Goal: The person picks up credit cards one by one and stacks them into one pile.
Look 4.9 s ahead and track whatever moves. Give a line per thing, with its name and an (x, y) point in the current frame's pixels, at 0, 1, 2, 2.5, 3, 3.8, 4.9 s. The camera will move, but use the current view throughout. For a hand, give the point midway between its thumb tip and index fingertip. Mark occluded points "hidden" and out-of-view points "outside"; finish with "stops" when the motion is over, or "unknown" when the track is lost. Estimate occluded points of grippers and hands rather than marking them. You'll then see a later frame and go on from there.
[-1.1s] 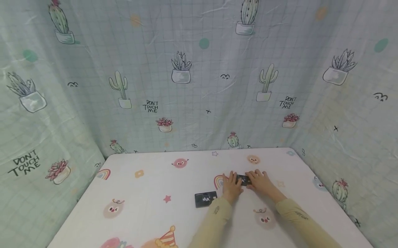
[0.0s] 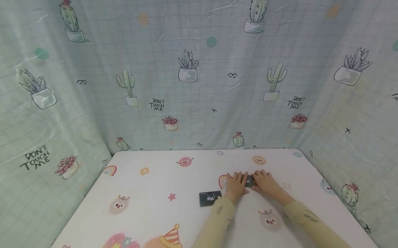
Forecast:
black VIP card: (249, 181) (249, 182) (245, 185) (239, 187) (230, 190) (220, 192) (211, 196)
left hand: (248, 183) (245, 182) (241, 187) (233, 189) (224, 190) (214, 192) (204, 197)
right hand: (252, 182) (252, 183) (248, 187) (242, 189) (234, 190) (224, 193) (217, 196)

